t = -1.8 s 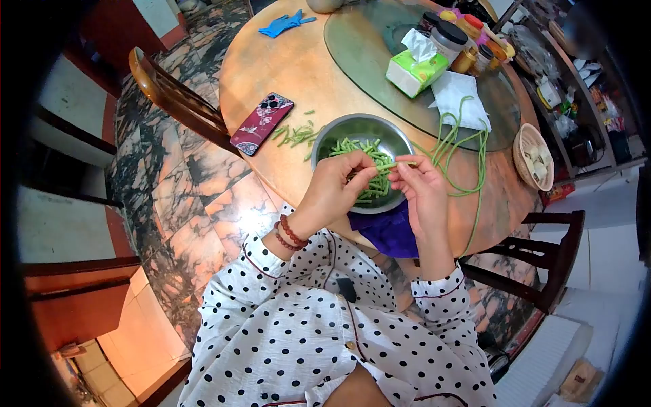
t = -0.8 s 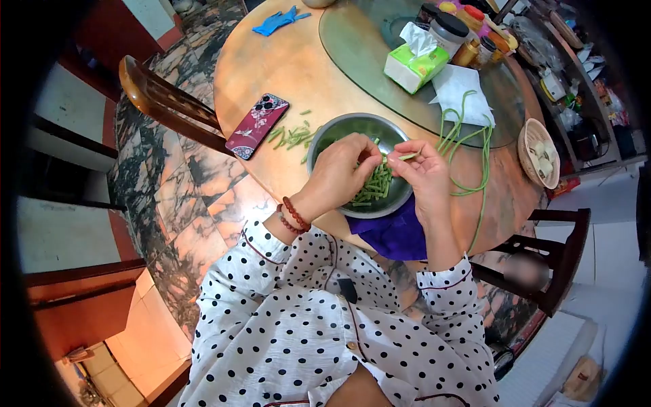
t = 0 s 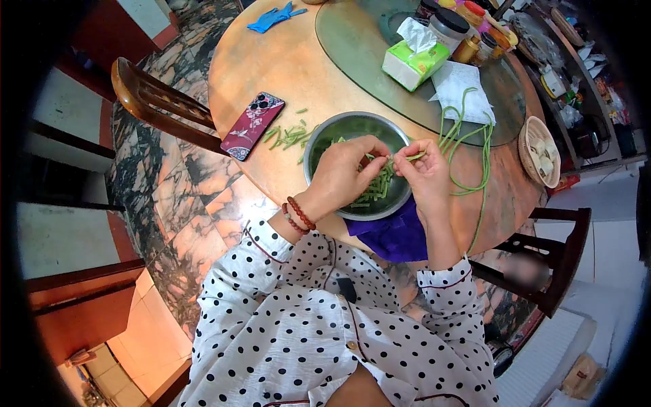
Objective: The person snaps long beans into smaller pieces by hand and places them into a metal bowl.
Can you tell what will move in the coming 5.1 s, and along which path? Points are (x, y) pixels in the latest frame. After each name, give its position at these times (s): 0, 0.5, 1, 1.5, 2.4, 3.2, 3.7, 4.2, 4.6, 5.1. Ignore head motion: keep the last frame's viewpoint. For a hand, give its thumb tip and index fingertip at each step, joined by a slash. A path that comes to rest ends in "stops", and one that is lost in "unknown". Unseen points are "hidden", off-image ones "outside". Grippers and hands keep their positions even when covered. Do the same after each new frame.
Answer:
long green bean: (399, 160) (400, 155) (417, 137) (409, 147) (275, 118) hidden hidden hidden hidden hidden
long green bean: (483, 198) (483, 198) (483, 198) (483, 198) (483, 198) (483, 198) (482, 201) (506, 169) (401, 211) (408, 204)
left hand: (382, 163)/(382, 154) (388, 159)/(384, 153) (370, 146)/(371, 145) (393, 165)/(392, 173) (301, 104)/(303, 109) (322, 139)/(312, 134) (320, 144)/(313, 133) (328, 136)/(324, 128) (398, 178)/(403, 182) (362, 178)/(364, 176)
right hand: (394, 157)/(407, 150) (393, 151)/(404, 146) (424, 129)/(430, 122) (421, 136)/(424, 128) (432, 183)/(431, 183) (426, 324)/(415, 316) (485, 187)/(493, 184) (512, 170)/(506, 163) (415, 221)/(416, 212) (431, 209)/(436, 198)

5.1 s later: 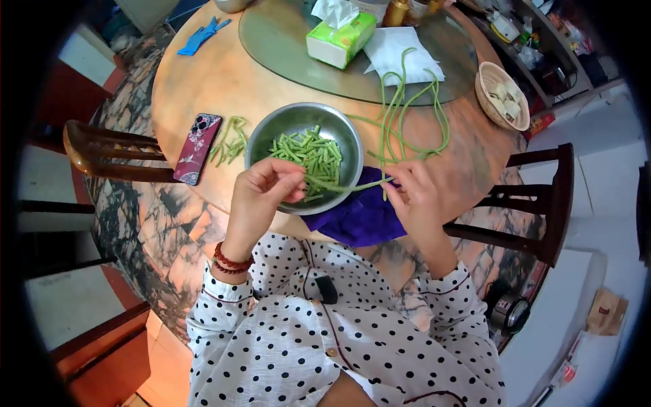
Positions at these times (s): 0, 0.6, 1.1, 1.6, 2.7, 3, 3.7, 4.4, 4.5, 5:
long green bean: (361, 187) (319, 179) (315, 180) (320, 197) (310, 188) (319, 170) (320, 174) (327, 170) (320, 180) (315, 185)
left hand: (297, 175)/(300, 172) (287, 181)/(296, 172) (295, 190)/(291, 184) (233, 141)/(241, 150) (254, 120)/(264, 143) (300, 158)/(293, 188) (305, 168)/(288, 197) (297, 149)/(287, 188) (292, 144)/(289, 180) (295, 137)/(288, 172)
right hand: (386, 186)/(388, 174) (326, 183)/(324, 174) (325, 180)/(320, 171) (315, 198)/(316, 192) (314, 195)/(315, 187) (324, 175)/(325, 168) (327, 179)/(331, 174) (327, 177)/(333, 171) (322, 192)/(328, 184) (322, 191)/(324, 185)

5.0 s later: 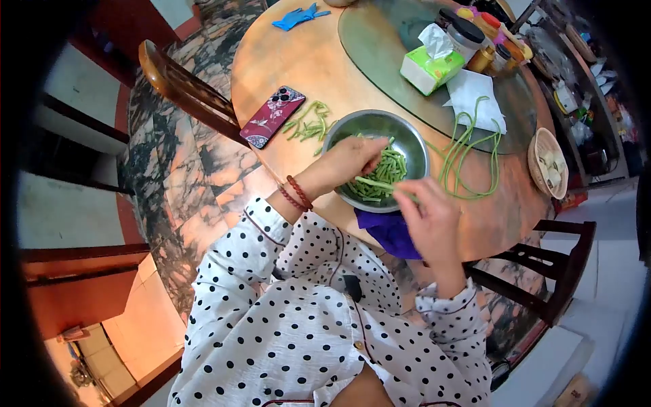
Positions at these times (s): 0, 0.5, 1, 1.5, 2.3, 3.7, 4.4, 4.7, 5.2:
long green bean: (391, 187) (377, 191) (406, 173) (385, 186) (395, 183) (413, 166) (404, 171) (409, 169) (390, 165)
left hand: (386, 140)/(369, 167) (379, 126)/(373, 151) (386, 144)/(373, 168) (389, 143)/(379, 167) (389, 144)/(380, 163) (401, 154)/(390, 173) (397, 163)/(392, 174) (400, 166)/(398, 177) (395, 159)/(396, 165)
right hand: (398, 194)/(401, 189) (383, 203)/(389, 201) (404, 181)/(410, 179) (393, 194)/(398, 189) (401, 190)/(408, 184) (415, 169)/(419, 164) (407, 175)/(410, 168) (411, 172)/(415, 162) (400, 172)/(402, 170)

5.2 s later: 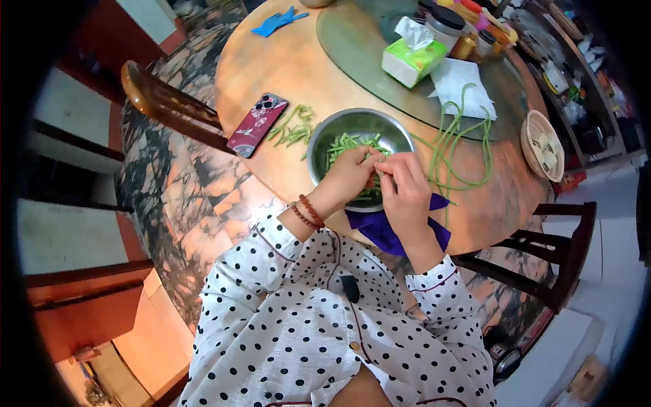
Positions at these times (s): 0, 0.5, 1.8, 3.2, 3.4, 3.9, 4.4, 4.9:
long green bean: (451, 153) (451, 153) (497, 114) (385, 188) (393, 176) (395, 170) (395, 192) (388, 181)
left hand: (380, 156)/(381, 162) (371, 159)/(371, 154) (380, 161)/(381, 141) (293, 114)/(297, 129) (300, 123)/(300, 129) (357, 156)/(345, 174) (318, 114)/(319, 139) (357, 139)/(351, 176)
right hand: (384, 169)/(385, 167) (445, 178)/(447, 174) (479, 129)/(480, 123) (385, 195)/(388, 190) (400, 183)/(402, 177) (406, 180)/(409, 173) (392, 192)/(398, 189) (396, 186)/(399, 183)

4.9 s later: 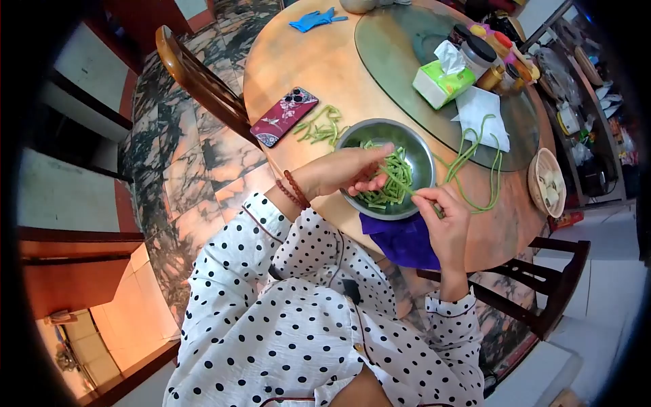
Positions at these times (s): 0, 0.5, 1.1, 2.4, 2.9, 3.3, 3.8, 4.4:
long green bean: (413, 192) (402, 195) (413, 199) (416, 193) (423, 185) (406, 190) (389, 197) (391, 196)
left hand: (390, 148)/(378, 182) (392, 151)/(383, 175) (410, 153)/(396, 174) (405, 179)/(389, 195) (403, 156)/(391, 177) (402, 172)/(391, 190) (392, 141)/(385, 161) (395, 146)/(387, 164)
right hand: (418, 199)/(422, 196) (400, 204)/(410, 204) (412, 210)/(419, 211) (425, 199)/(429, 193) (427, 193)/(434, 191) (409, 195)/(416, 192) (394, 206)/(401, 206) (395, 207)/(402, 207)

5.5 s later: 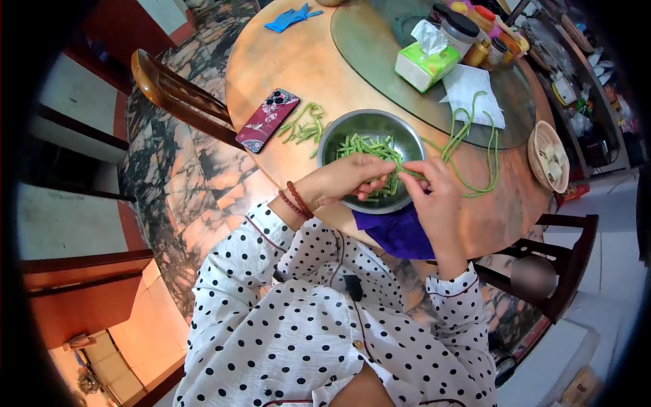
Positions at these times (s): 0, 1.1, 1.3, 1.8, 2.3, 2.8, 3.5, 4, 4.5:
long green bean: (456, 140) (456, 140) (456, 140) (456, 140) (456, 140) (456, 140) (457, 143) (473, 135) (497, 129)
left hand: (392, 161)/(381, 183) (397, 167)/(388, 176) (384, 149)/(375, 162) (384, 150)/(384, 148) (390, 165)/(385, 169) (390, 170)/(393, 156) (318, 131)/(316, 124) (330, 126)/(329, 116) (409, 157)/(411, 135)
right hand: (402, 177)/(408, 171) (407, 173)/(408, 168) (409, 177)/(414, 176) (408, 180)/(409, 175) (405, 177)/(411, 176) (404, 174)/(406, 164) (450, 141)/(456, 149) (481, 125)/(476, 128) (533, 120)/(519, 124)

